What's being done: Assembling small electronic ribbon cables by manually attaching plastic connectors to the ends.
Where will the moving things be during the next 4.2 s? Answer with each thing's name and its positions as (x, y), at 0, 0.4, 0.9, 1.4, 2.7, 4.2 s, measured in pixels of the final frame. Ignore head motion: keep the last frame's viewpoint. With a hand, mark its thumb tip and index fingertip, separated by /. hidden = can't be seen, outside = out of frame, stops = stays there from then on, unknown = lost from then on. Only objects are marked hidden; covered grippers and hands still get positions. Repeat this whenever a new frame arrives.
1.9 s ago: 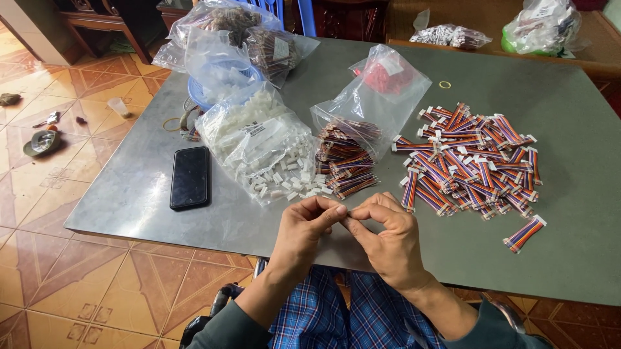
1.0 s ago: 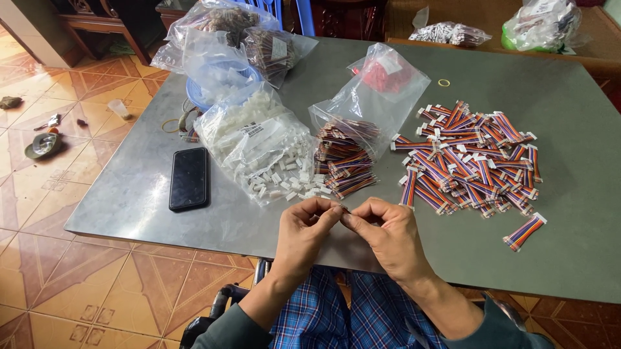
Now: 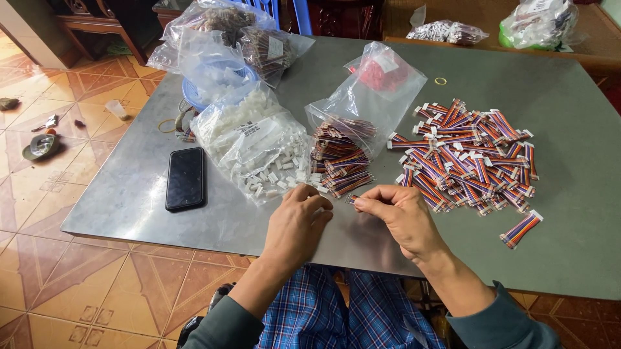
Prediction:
small white plastic connector: hidden (335, 198) (336, 200) (337, 200) (345, 207) (340, 205)
left hand: (329, 214)/(328, 209) (329, 197)/(335, 188) (331, 197)/(337, 190) (333, 197)/(338, 191) (340, 204)/(342, 195) (334, 209)/(339, 198)
right hand: (351, 203)/(352, 207) (350, 203)/(351, 208) (344, 203)/(345, 214) (346, 202)/(348, 212) (355, 208)/(359, 220) (347, 212)/(350, 218)

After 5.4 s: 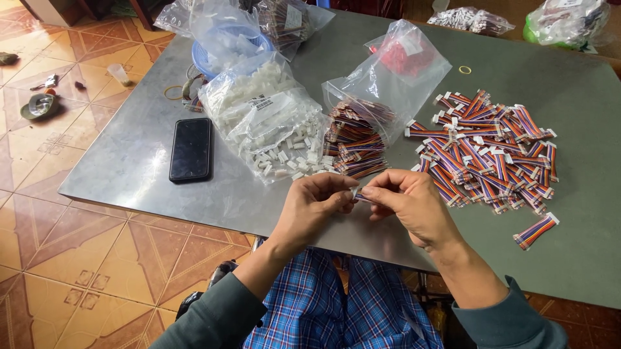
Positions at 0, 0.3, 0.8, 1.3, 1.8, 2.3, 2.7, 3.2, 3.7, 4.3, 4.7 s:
multicolored ribbon cable: (363, 197) (361, 197) (359, 196) (360, 193) (362, 183) (356, 184) (368, 201) (358, 187) (355, 186) (426, 184) (424, 183)
small white plastic connector: (352, 194) (354, 193) (351, 192) (350, 189) (353, 179) (352, 180) (355, 181) hidden hidden hidden hidden
left hand: (349, 196)/(355, 183) (348, 196)/(353, 185) (346, 194)/(352, 182) (346, 192)/(351, 180) (347, 171)/(355, 174) (352, 175)/(355, 184) (353, 175)/(359, 190) (351, 175)/(355, 188) (348, 177)/(353, 190) (339, 173)/(344, 161) (343, 173)/(341, 166)
right hand: (363, 190)/(365, 193) (360, 193)/(361, 196) (359, 191)/(359, 195) (352, 199)/(358, 204) (357, 187)/(360, 192) (354, 186)/(352, 190) (358, 183)/(355, 191) (351, 192)/(351, 197) (353, 189)/(351, 201) (409, 189)/(415, 173) (408, 187)/(413, 173)

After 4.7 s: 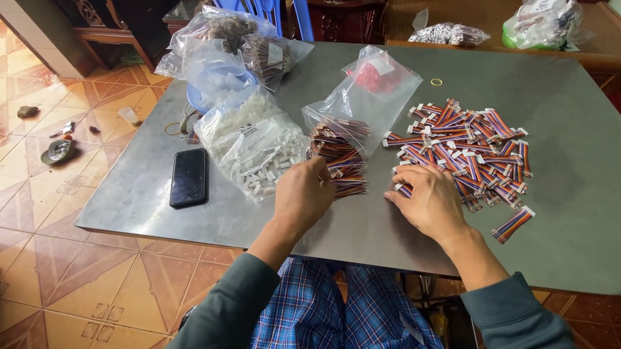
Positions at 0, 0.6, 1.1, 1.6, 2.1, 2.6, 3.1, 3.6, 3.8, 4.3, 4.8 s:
multicolored ribbon cable: (405, 190) (413, 204) stops
multicolored ribbon cable: (328, 180) (345, 189) (333, 190) (337, 192) (336, 192) (345, 203) (332, 192) (338, 194) (339, 197) (344, 204) (340, 200)
left hand: (328, 187)/(326, 181) (331, 215)/(330, 195) (333, 210)/(325, 188) (338, 213)/(326, 187) (337, 212)/(324, 184) (346, 224)/(336, 188) (336, 213)/(320, 182) (341, 220)/(326, 180) (341, 223)/(327, 182) (349, 226)/(339, 194) (341, 216)/(344, 220)
right hand: (390, 195)/(394, 182) (327, 200)/(332, 206) (318, 207)/(324, 207) (328, 200)/(332, 202) (326, 208)/(327, 206) (341, 193)/(340, 192) (320, 206)/(326, 208) (326, 204)/(327, 206) (334, 203)/(333, 201) (340, 199)/(338, 197) (333, 208)/(338, 213)

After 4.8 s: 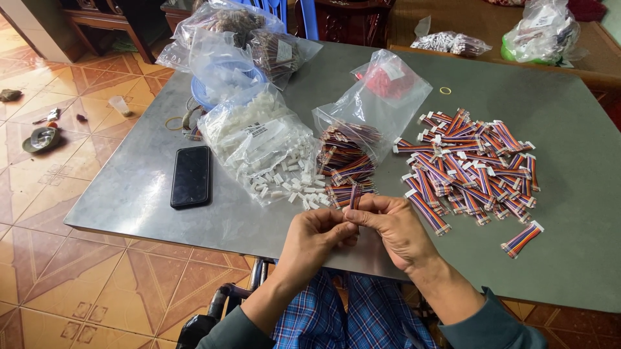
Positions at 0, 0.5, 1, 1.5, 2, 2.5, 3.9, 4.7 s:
multicolored ribbon cable: (353, 207) (358, 208) (350, 239) (348, 214) (353, 206) (356, 200) (348, 202) (350, 208)
left hand: (354, 223)/(357, 228) (360, 230)/(358, 239) (349, 216)/(343, 216) (349, 203)/(346, 213) (328, 197)/(318, 187) (316, 208)/(314, 201) (334, 196)/(339, 188) (339, 205)/(342, 190)
right hand: (346, 215)/(351, 220) (353, 209)/(357, 216) (329, 232)/(340, 240) (339, 230)/(344, 236) (351, 199)/(350, 206) (354, 202)/(356, 207) (348, 206)/(349, 211) (351, 210)/(354, 216)

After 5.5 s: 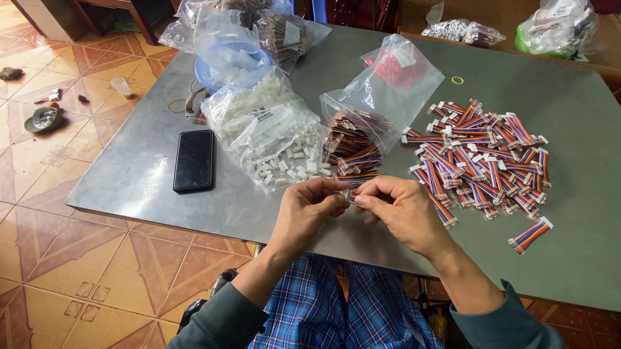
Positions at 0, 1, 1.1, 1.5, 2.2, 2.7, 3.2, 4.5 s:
left hand: (343, 199)/(348, 184) (347, 198)/(351, 184) (346, 198)/(350, 184) (346, 199)/(352, 185) (346, 198)/(350, 184) (345, 193)/(353, 180) (347, 188)/(352, 195) (343, 185)/(347, 200)
right hand: (356, 199)/(358, 208) (355, 200)/(357, 205) (354, 199)/(355, 204) (358, 198)/(359, 200) (352, 201)/(355, 203) (355, 195)/(356, 198) (351, 193)/(348, 201) (345, 202)/(343, 211)

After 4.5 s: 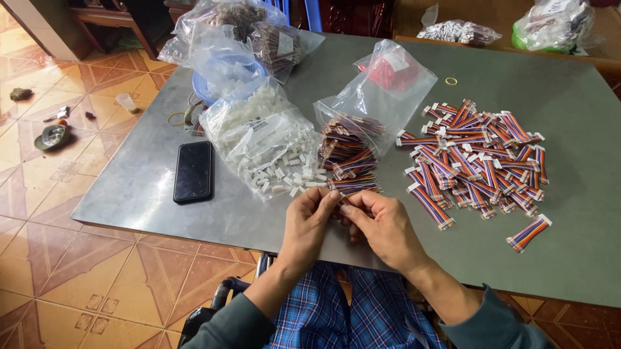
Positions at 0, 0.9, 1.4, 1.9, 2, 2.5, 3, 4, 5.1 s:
multicolored ribbon cable: (343, 202) (395, 197) (423, 194) stops
multicolored ribbon cable: hidden (357, 193) (356, 196) (346, 192) (344, 192) (349, 193) (354, 204) (353, 232) (337, 199)
left hand: (338, 190)/(344, 205) (330, 184)/(335, 181) (340, 213)/(338, 206) (348, 208)/(349, 211) (345, 208)/(347, 210) (350, 213)/(350, 214) (355, 223)/(354, 230) (352, 207)/(347, 207) (338, 192)/(335, 200)
right hand: (342, 207)/(340, 216) (385, 207)/(386, 193) (350, 192)/(353, 200) (333, 205)/(335, 202) (335, 203)/(334, 201) (339, 203)/(339, 203) (351, 201)/(346, 195) (333, 219)/(347, 226) (329, 207)/(330, 209)

